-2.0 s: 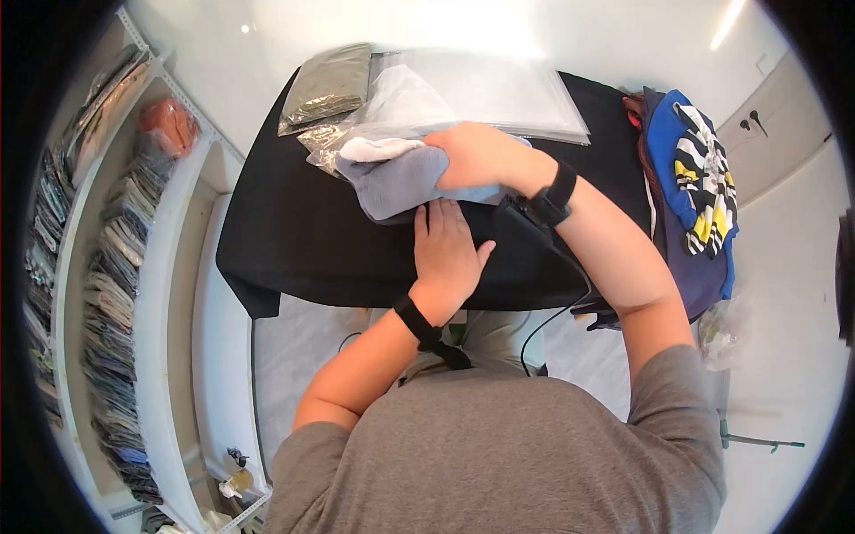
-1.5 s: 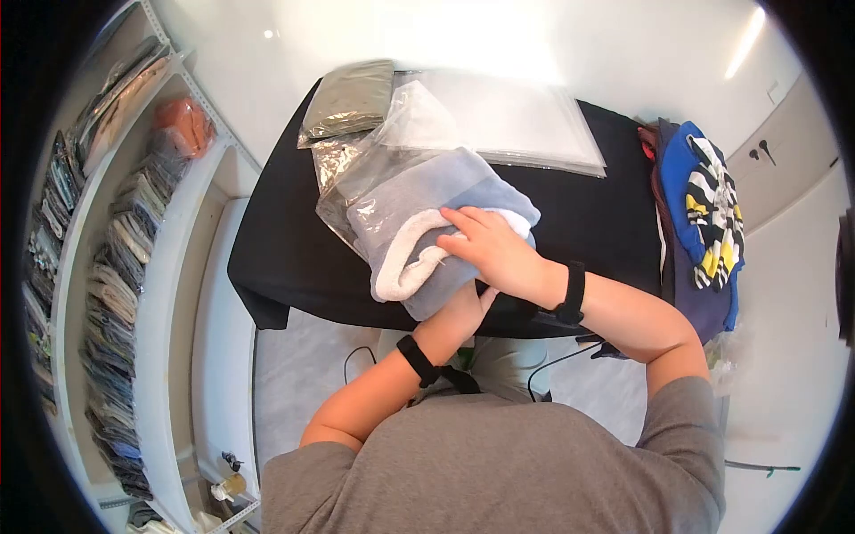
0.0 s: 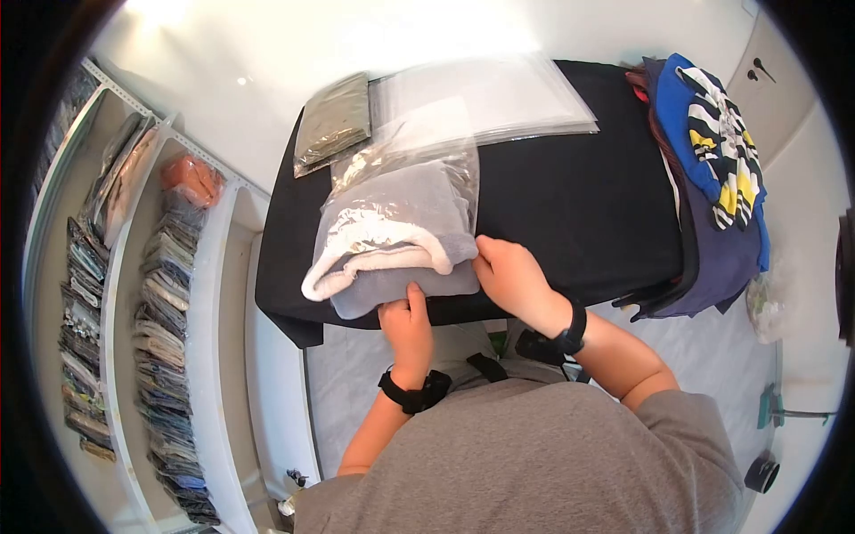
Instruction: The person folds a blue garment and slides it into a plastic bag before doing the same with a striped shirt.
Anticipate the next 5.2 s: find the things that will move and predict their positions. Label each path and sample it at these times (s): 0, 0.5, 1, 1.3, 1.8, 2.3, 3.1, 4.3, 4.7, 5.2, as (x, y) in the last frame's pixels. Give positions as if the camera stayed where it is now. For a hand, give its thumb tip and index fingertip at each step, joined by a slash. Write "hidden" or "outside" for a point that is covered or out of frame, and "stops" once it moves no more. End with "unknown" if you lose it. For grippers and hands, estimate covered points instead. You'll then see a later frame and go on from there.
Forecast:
light blue garment with white fleece trim: (395, 240) (446, 225) (454, 227) (455, 209) (447, 210) (456, 201) (460, 193) (454, 155) stops
clear plastic bag: (403, 200) (451, 197) (464, 206) (457, 198) (440, 202) (444, 192) (450, 187) (482, 202) (482, 208) (470, 205)
left hand: (415, 285)/(419, 302) (474, 292)/(463, 283) (450, 325)/(446, 294) (458, 323)/(459, 285) (404, 244)/(395, 225) (399, 219)/(395, 218) (495, 315)/(487, 284) (475, 345)/(478, 312) (366, 200)/(387, 220) (418, 198)/(412, 209)
right hand: (474, 255)/(480, 257) (544, 253)/(545, 262) (462, 287)/(438, 261) (459, 256)/(446, 228) (459, 252)/(445, 264) (476, 212)/(460, 234) (472, 211)/(467, 219) (471, 191)/(456, 191) (560, 135)/(555, 154) (529, 192)/(525, 180)

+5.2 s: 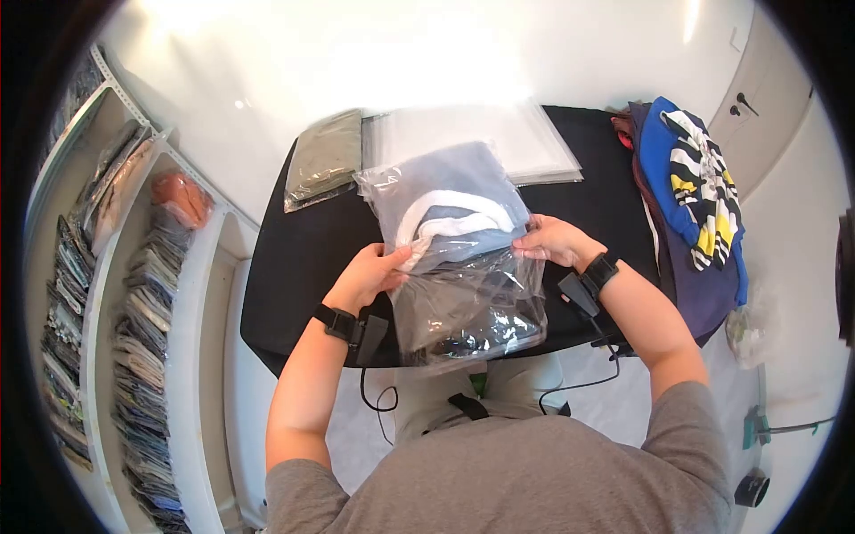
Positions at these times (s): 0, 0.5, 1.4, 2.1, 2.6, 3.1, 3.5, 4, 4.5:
light blue garment with white fleece trim: (449, 206) (451, 235) (452, 269) (452, 265) (438, 259) (435, 263) (433, 258) (439, 255) (434, 250)
clear plastic bag: (457, 254) (462, 287) (455, 270) (456, 264) (443, 260) (436, 261) (432, 257) (437, 254) (433, 249)
left hand: (408, 246)/(401, 254) (362, 314)/(358, 279) (361, 304)/(376, 321) (364, 303)/(377, 318) (372, 301)/(362, 261) (430, 304)/(425, 251) (430, 299)/(427, 250) (422, 283)/(436, 240) (425, 277)/(435, 238)
right hand: (515, 242)/(511, 230) (564, 286)/(558, 252) (548, 282)/(538, 302) (582, 251)/(579, 248) (460, 281)/(446, 248) (472, 277)/(445, 249) unknown

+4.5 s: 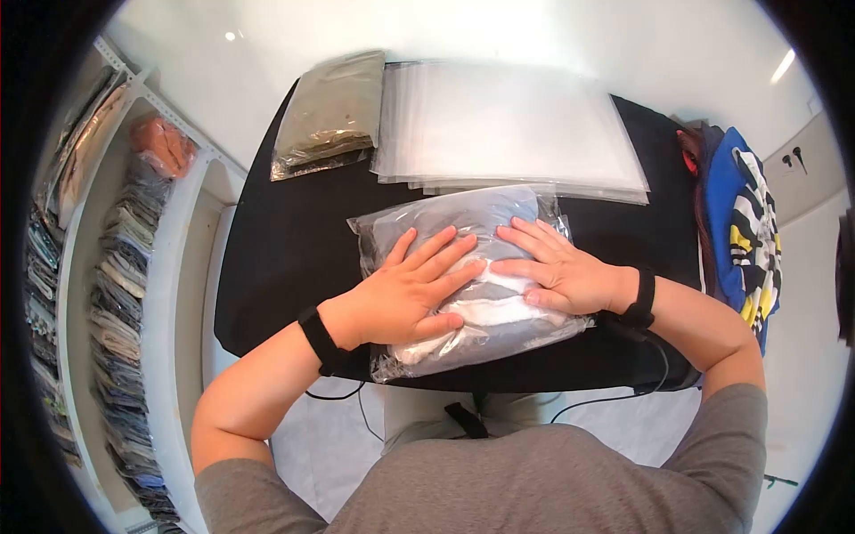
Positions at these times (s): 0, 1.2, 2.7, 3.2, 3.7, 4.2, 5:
light blue garment with white fleece trim: (470, 278) (484, 289) (467, 310) (376, 199) (321, 82) (328, 84) (328, 84)
clear plastic bag: (470, 278) (484, 289) (467, 309) (376, 199) (321, 87) stops
left hand: (457, 322)/(476, 266) (418, 375)/(442, 327) (392, 311)/(412, 300) (274, 246)/(309, 219) (303, 92)/(312, 106) (310, 132)/(319, 134) (451, 194)/(459, 193)
right hand: (524, 298)/(495, 268) (567, 349)/(556, 314) (553, 348)/(555, 294) (618, 310)/(605, 282) (592, 345)/(594, 334) (592, 345)/(594, 337) (764, 242)/(768, 247)

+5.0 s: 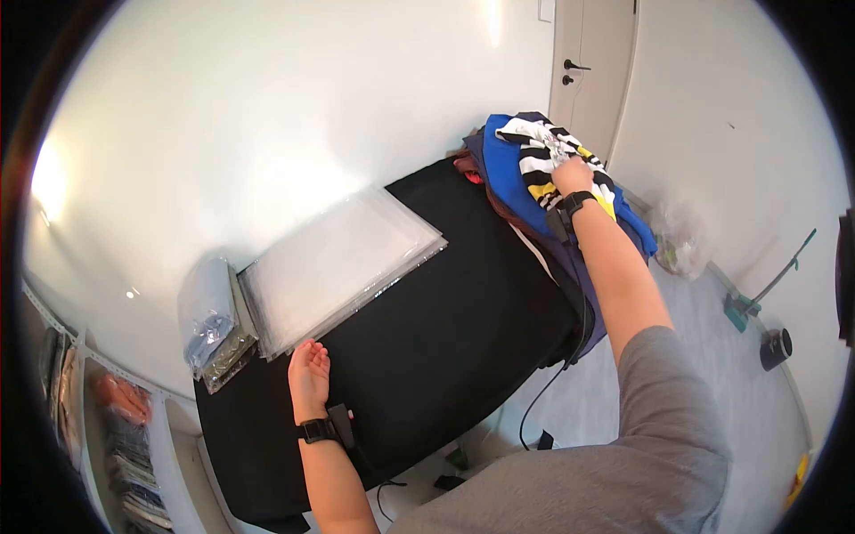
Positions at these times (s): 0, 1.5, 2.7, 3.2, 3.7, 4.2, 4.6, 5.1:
black, white and yellow striped shirt: (558, 167) (455, 382) (424, 333) (370, 337) (343, 338) (419, 379) (420, 377) (434, 384)
left hand: (304, 343)/(309, 340) (364, 363)/(373, 354) (264, 349)/(261, 309) unknown
right hand: (560, 168)/(570, 166) (504, 302)/(502, 286) (523, 47)/(496, 50) unknown

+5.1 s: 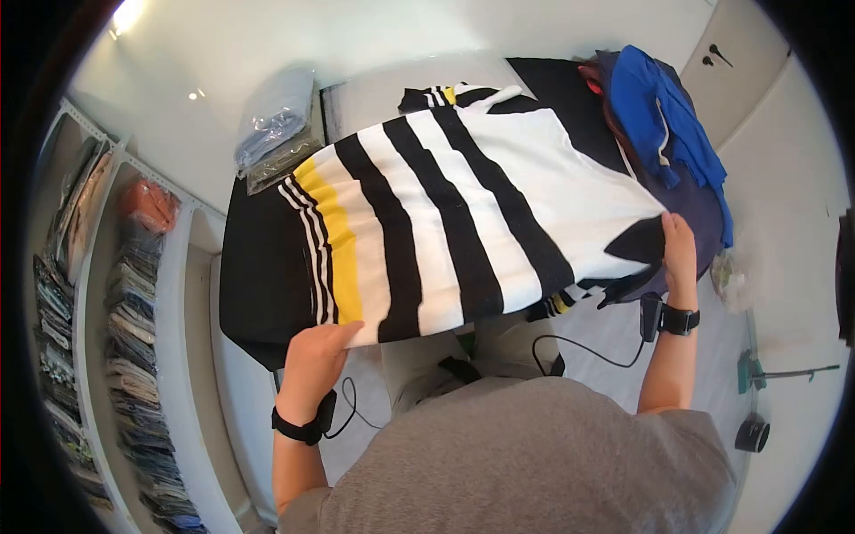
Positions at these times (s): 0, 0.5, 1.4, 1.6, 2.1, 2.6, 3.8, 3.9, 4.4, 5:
black, white and yellow striped shirt: (461, 220) (447, 202) (432, 219) (432, 223) (435, 218) (452, 212) (465, 213) (466, 214) (466, 232) (446, 185)
left hand: (341, 343)/(355, 326) (273, 222)/(273, 212) (290, 174)/(287, 170) (297, 177)/(292, 171) (283, 173)/(282, 166) (293, 319)/(299, 321) (341, 346)/(341, 341) (340, 347)/(341, 341) (301, 345)/(299, 334) (250, 295)/(257, 280)
right hand: (666, 212)/(659, 225) (592, 110)/(603, 114) (484, 53)/(486, 52) (464, 66)/(472, 68) (492, 59)/(492, 51) (640, 198)/(635, 202) (633, 205)/(644, 215) (640, 227)/(650, 238) (640, 259)/(626, 260) (639, 190)/(620, 191)

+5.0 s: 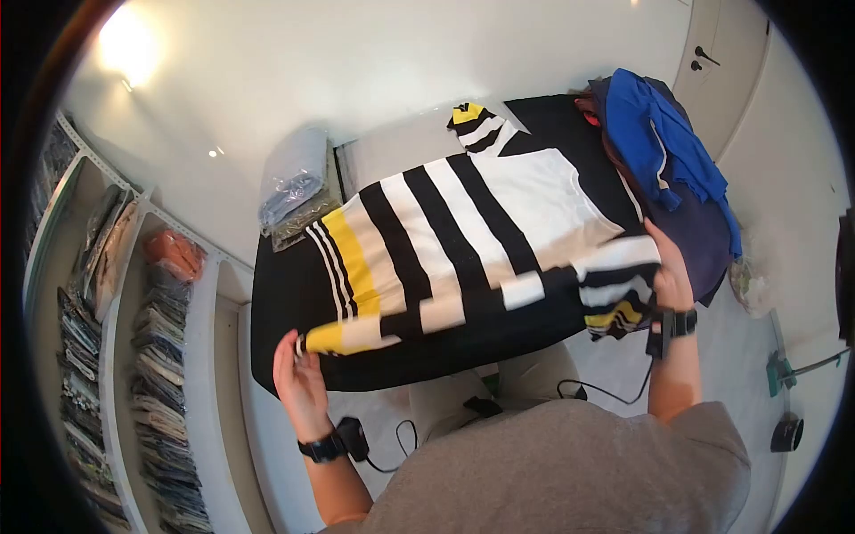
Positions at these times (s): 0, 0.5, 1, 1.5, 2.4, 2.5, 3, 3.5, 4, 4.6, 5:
black, white and yellow striped shirt: (461, 240) (463, 236) (463, 238) (466, 237) (467, 246) (468, 244) (487, 230) (502, 223) (506, 227) (485, 233) (484, 234)
left hand: (284, 348)/(290, 335) (328, 326)/(313, 307) (330, 326)/(326, 309) (331, 306)/(327, 287) (310, 326)/(301, 320) (314, 329)/(298, 320) (463, 157)/(457, 141) (516, 157)/(505, 155) (403, 181)/(400, 166) (394, 244)/(404, 225) (384, 278)/(394, 270)
right hand: (643, 220)/(625, 224) (637, 267)/(637, 264) (609, 285)/(597, 279) (604, 181)/(602, 186) (620, 244)/(634, 244) (621, 251)/(633, 248) (627, 247)/(628, 225) (630, 245)/(631, 224) (628, 248)/(627, 227) (629, 250)/(630, 244) (628, 251)/(633, 246)

